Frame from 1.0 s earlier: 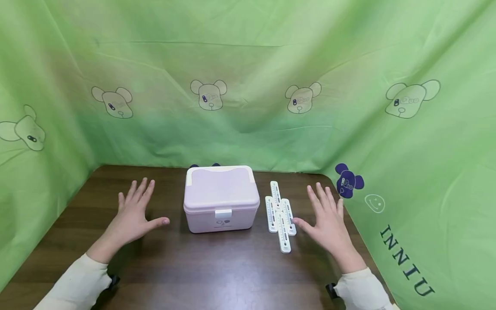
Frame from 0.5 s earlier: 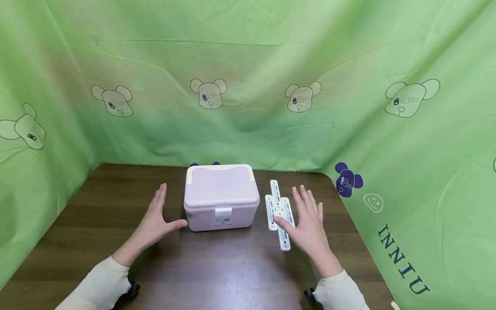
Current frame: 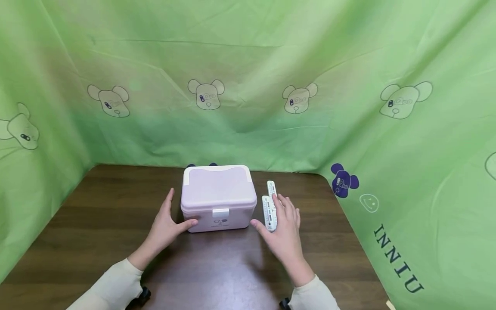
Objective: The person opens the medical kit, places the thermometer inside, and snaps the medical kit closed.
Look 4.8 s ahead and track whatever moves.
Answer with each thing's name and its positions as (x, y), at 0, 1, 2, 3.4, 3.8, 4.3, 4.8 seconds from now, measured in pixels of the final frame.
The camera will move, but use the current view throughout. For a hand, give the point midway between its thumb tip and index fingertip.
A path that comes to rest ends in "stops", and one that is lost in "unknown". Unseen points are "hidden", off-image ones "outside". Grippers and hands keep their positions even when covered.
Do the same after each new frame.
left hand: (197, 203) (205, 202) (208, 201) (210, 200) (211, 201) (212, 201) (207, 201)
right hand: (276, 208) (243, 217) (232, 211) (235, 211) (238, 214) (239, 219) (250, 217)

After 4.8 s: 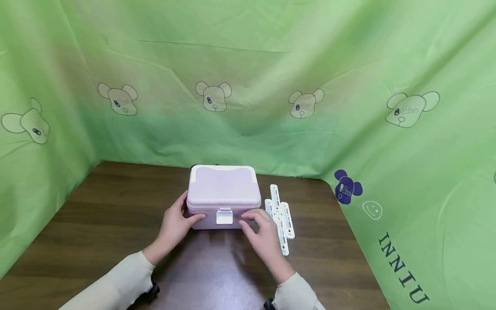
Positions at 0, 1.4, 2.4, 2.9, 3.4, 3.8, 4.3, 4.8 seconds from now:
pink medical kit with hinged lid: (224, 197) (222, 196) (223, 193) (223, 188) stops
left hand: (211, 202) (206, 189) (202, 163) (203, 149) (206, 146) (208, 157) (207, 162) (207, 164)
right hand: (254, 220) (270, 196) (274, 175) (274, 161) (268, 152) (265, 159) (264, 166) (263, 170)

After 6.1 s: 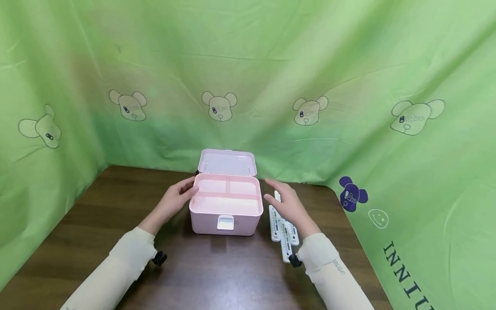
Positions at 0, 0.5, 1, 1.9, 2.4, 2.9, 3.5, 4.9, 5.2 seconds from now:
thermometer in white case: (285, 243) (285, 243) (285, 243) (285, 243) (286, 241) (293, 230) (293, 212) (250, 205) (243, 205)
left hand: (210, 182) (211, 200) stops
right hand: (279, 187) (296, 205) (309, 227) (298, 254) (301, 255) (311, 245) (318, 221) (277, 202) (271, 204)

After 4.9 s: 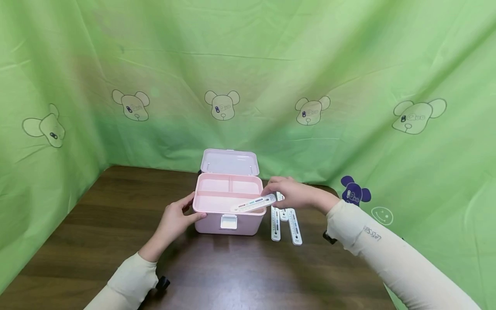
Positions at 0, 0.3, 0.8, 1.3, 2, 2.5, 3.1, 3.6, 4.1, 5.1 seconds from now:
thermometer in white case: (253, 204) (247, 204) (234, 205) (221, 205) stops
right hand: (280, 201) (274, 203) (263, 203) (250, 206) (250, 207) (247, 207) (263, 193) (298, 196) (316, 218) (310, 233)

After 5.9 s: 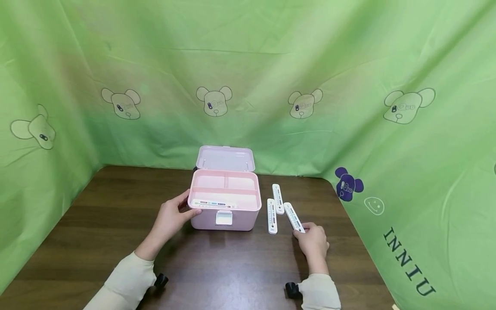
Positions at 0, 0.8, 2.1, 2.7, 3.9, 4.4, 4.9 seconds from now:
thermometer in white case: (295, 219) (300, 201) (258, 189) (255, 195) (222, 194) (217, 196) (215, 197)
right hand: (312, 228) (322, 208) (283, 187) (281, 194) (249, 194) (246, 195) (245, 196)

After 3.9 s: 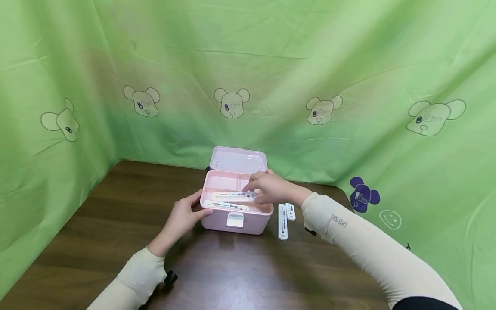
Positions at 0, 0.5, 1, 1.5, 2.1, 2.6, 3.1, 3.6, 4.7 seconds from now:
right hand: (262, 198) (258, 199) (257, 199) (266, 181) (297, 183) (308, 200) (303, 214) (299, 221) (297, 233)

